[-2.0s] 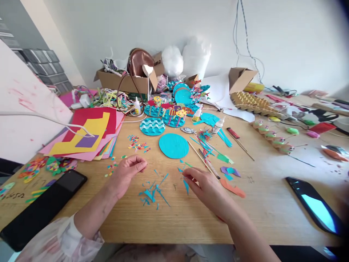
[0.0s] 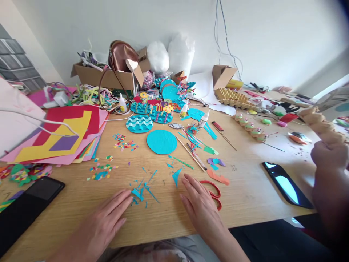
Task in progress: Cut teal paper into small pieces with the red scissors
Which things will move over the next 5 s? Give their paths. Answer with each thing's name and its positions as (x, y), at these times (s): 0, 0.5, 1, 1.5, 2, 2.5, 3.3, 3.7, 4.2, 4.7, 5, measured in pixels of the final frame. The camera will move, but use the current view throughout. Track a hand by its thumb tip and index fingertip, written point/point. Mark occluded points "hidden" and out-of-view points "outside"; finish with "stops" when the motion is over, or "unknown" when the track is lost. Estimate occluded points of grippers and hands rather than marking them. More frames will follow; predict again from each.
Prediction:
red-handled scissors: (212, 191) (201, 192) (188, 171) (180, 174) (180, 175) (176, 175) (174, 174) (177, 175) (183, 198) (178, 193) (176, 193)
triangular teal paper piece: (177, 176) (177, 176) (177, 176) (177, 176) (170, 175) (161, 173) (157, 169) (156, 164) (157, 165) (157, 168) (157, 169)
left hand: (119, 216)/(136, 198) (158, 192)/(168, 191) (163, 178)/(157, 184) (161, 186)/(167, 188) (163, 174)/(168, 170) (158, 172)/(157, 175) (156, 164)/(157, 170) (155, 166)/(152, 169) (156, 165)/(153, 168) (157, 168)/(155, 171) (158, 170)/(156, 172)
right hand: (185, 194)/(180, 181) (204, 194)/(202, 193) (192, 174)/(189, 172) (183, 174)/(179, 171) (176, 177)/(179, 172) (170, 175)/(176, 172) (164, 171)/(173, 167) (168, 171)/(176, 171) (171, 189)/(180, 197) (166, 185)/(177, 194) (163, 184)/(176, 194)

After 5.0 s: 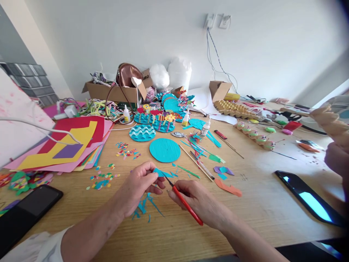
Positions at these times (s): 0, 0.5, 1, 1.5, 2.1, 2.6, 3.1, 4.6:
red-handled scissors: (183, 200) (181, 201) (181, 201) (181, 201) (180, 201) (180, 202) (181, 204) (189, 182)
triangular teal paper piece: (160, 173) (160, 174) (161, 175) (161, 176) (162, 176) (161, 177) (163, 180) (172, 179)
left hand: (162, 175)/(160, 177) (163, 176)/(162, 179) (163, 177)/(164, 180) (164, 177)/(162, 180) (163, 178)/(162, 181) (163, 179)/(162, 182) (167, 182)/(165, 185) (164, 186)/(166, 175)
right hand: (168, 191)/(182, 203) (167, 191)/(179, 204) (165, 190)/(177, 204) (165, 190)/(178, 205) (165, 190)/(177, 205) (165, 194)/(179, 205) (167, 195)/(180, 207) (175, 186)/(181, 180)

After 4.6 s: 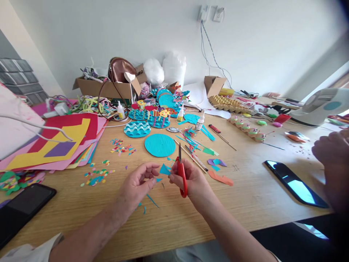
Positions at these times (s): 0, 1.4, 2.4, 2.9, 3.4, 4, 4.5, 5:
red-handled scissors: (182, 173) (173, 174) (172, 175) (170, 176) (185, 202) (181, 201) (180, 201) (177, 201)
triangular teal paper piece: (165, 170) (157, 177) (156, 176) (154, 177) (149, 174) (157, 180) (157, 180) (156, 184)
left hand: (158, 178)/(160, 167) (157, 183)/(158, 185) (156, 180)/(155, 186) (155, 179)/(153, 185) (148, 176)/(146, 180) (157, 183)/(156, 186) (157, 184)/(156, 188) (157, 188)/(153, 191)
right hand: (168, 177)/(174, 171) (159, 175)/(165, 171) (157, 176)/(164, 170) (156, 177)/(163, 172) (173, 198)/(185, 205) (172, 196)/(181, 203) (169, 197)/(181, 205) (172, 199)/(180, 207)

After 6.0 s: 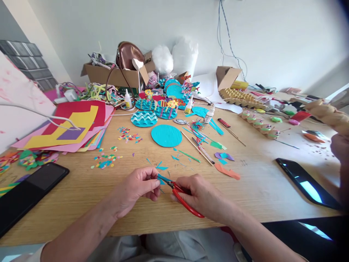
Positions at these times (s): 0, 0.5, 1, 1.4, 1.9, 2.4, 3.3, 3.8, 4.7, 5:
red-handled scissors: (181, 194) (174, 192) (163, 168) (166, 166) (164, 166) (167, 166) (172, 192) (171, 191) (170, 193) (169, 177)
triangular teal paper piece: (161, 178) (144, 172) (149, 174) (152, 173) (153, 177) (153, 169) (150, 169) (151, 170) (141, 170) (141, 171)
left hand: (164, 182)/(161, 185) (143, 171)/(144, 173) (150, 178)/(153, 181) (151, 175)/(151, 176) (153, 177)/(149, 182) (152, 171)/(152, 172) (151, 171)/(150, 175) (153, 173)/(152, 179) (143, 171)/(142, 174) (142, 173)/(142, 176)
right hand: (172, 193)/(183, 200) (159, 194)/(170, 202) (152, 176)/(157, 171) (157, 173)/(159, 167) (156, 172)/(157, 168) (154, 170)/(160, 164) (165, 186)/(173, 190) (166, 187)/(175, 192) (159, 190)/(172, 198) (157, 188)/(162, 184)

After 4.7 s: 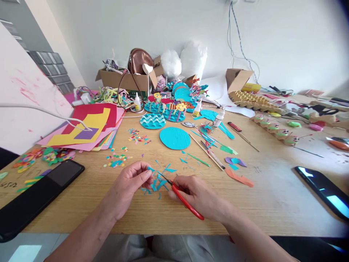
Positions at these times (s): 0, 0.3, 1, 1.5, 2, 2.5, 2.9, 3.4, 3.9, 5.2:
red-handled scissors: (181, 195) (179, 179) (173, 169) (175, 169) (172, 170) (176, 175) (180, 192) (178, 192) (175, 192) (174, 171)
triangular teal paper piece: (152, 170) (152, 171) (161, 171) (159, 173) (160, 174) (157, 170) (155, 169) (156, 170) (153, 171) (156, 175)
left hand: (153, 171)/(152, 175) (153, 174)/(153, 176) (159, 175)/(161, 173) (158, 175)/(158, 177) (157, 175)/(159, 173) (157, 172)/(157, 176) (155, 171)/(154, 175) (155, 172)/(155, 176) (153, 173)/(154, 178) (155, 178)/(157, 177)
right hand: (170, 191)/(182, 200) (167, 189)/(172, 185) (163, 174)/(167, 171) (163, 174)/(165, 170) (163, 173)/(165, 170) (163, 174)/(171, 175) (169, 192)/(182, 196) (166, 190)/(179, 195) (165, 189)/(178, 197) (165, 178)/(166, 174)

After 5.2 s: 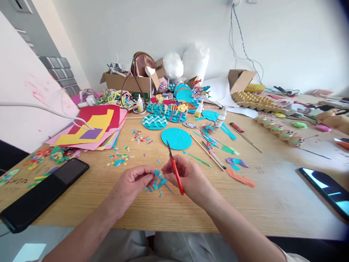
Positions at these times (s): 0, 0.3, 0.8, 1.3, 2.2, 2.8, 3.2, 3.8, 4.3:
red-handled scissors: (175, 170) (171, 170) (171, 173) (169, 184) (174, 173) (177, 199) (175, 197) (172, 195) (174, 199)
left hand: (156, 176)/(159, 175) (159, 177)/(162, 179) (156, 173)/(158, 182) (163, 177)/(160, 181) (162, 174)/(160, 179) (156, 172)/(154, 175) stops
right hand: (166, 176)/(167, 173) (164, 175)/(165, 172) (173, 172)/(169, 175) (170, 182)/(166, 184) (160, 174)/(167, 171) (164, 192)/(174, 204) stops

